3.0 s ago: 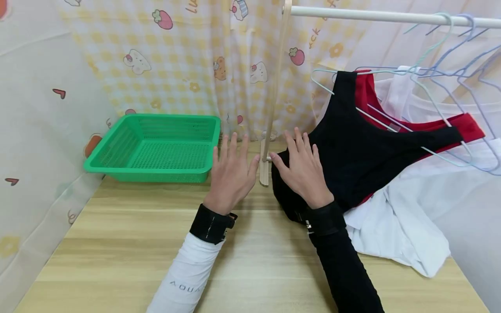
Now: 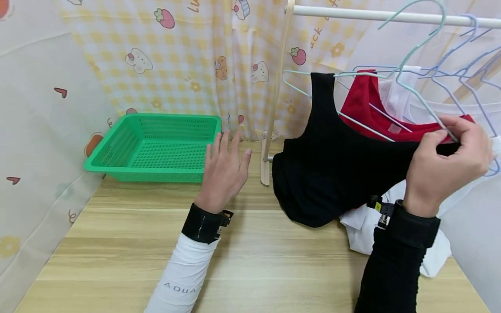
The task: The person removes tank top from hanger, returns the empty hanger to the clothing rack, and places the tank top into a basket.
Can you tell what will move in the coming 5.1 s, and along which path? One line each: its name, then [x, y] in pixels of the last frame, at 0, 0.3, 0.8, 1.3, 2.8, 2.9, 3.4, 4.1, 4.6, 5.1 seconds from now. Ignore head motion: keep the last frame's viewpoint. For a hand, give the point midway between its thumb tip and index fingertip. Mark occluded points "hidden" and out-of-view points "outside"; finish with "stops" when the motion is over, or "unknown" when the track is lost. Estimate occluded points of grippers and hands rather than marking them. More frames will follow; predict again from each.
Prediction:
black tank top: [337, 165] [338, 169] [338, 172] [326, 181] [281, 194] [280, 194] [281, 190] [281, 185] [276, 192] [270, 197]
mint green hanger: [398, 74] [396, 80] [395, 84] [363, 103] [296, 150] [295, 150] [300, 147] [324, 139] [333, 128] [377, 122]
left hand: [241, 140] [235, 135] [234, 126] [249, 133] [239, 150] [238, 150] [216, 143] [201, 142] [218, 154] [224, 164]
right hand: [445, 119] [452, 121] [463, 127] [434, 132] [285, 149] [285, 150] [296, 146] [321, 134] [332, 129] [370, 121]

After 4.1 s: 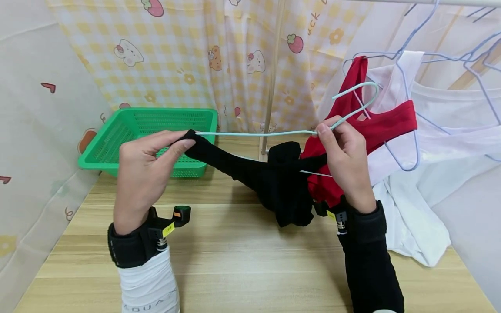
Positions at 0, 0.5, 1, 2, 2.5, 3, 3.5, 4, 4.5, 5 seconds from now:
black tank top: [274, 183] [270, 189] [265, 193] stops
mint green hanger: [319, 133] [328, 122] [374, 116] [362, 107] [348, 46] [309, 29] [299, 54] stops
left hand: [190, 138] [209, 150] [217, 160] [215, 160] [219, 160] [221, 162] [224, 163] [225, 163] [227, 161] [236, 158]
right hand: [317, 128] [328, 122] [368, 114] [364, 100] [347, 43] [311, 27] [299, 54] [301, 51] [318, 92] [322, 113]

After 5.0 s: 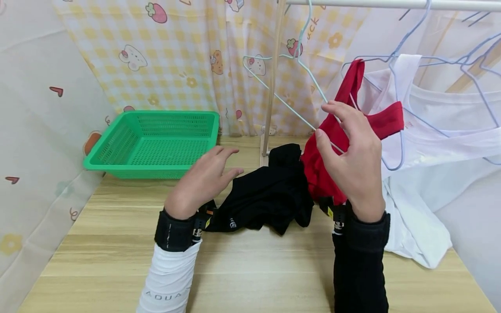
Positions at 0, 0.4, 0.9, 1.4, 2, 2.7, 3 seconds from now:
black tank top: [268, 197] [268, 197] [270, 197] [274, 196] [274, 200] [248, 161] [233, 127]
left hand: [238, 159] [263, 168] [288, 190] [285, 194] [277, 191] [241, 148] [218, 106]
right hand: [321, 115] [324, 116] [327, 118] [326, 118] [309, 126] [278, 138] [276, 147]

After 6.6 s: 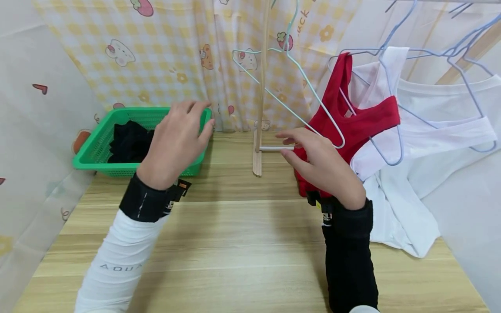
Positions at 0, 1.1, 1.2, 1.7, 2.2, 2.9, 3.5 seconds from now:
red tank top: [343, 130] [343, 130] [327, 137] [331, 134] [336, 142] [342, 173] hidden
blue hanger: [379, 53] [379, 53] [379, 53] [386, 44] [393, 53] [360, 124] hidden
left hand: [207, 112] [220, 129] [220, 130] [219, 131] [216, 132] [215, 133] unknown
right hand: [277, 145] [396, 94] [398, 96] [406, 96] [429, 105] [432, 149] unknown

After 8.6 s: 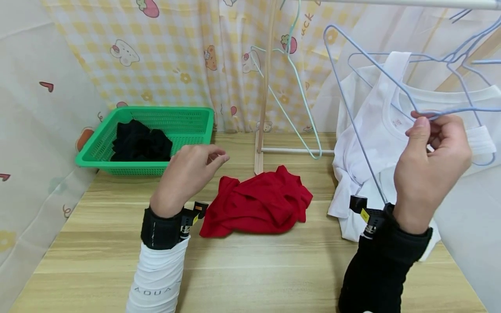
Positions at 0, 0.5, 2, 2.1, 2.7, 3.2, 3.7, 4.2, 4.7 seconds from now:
blue hanger: [417, 113] [388, 102] [314, 46] [312, 48] [307, 53] stops
left hand: [223, 157] [223, 158] [225, 160] [225, 160] [224, 160] [223, 160] [226, 155] [223, 137] [257, 145]
right hand: [421, 114] [394, 104] [315, 40] [313, 44] [311, 55] [315, 45] [315, 89] [311, 111] [309, 117]

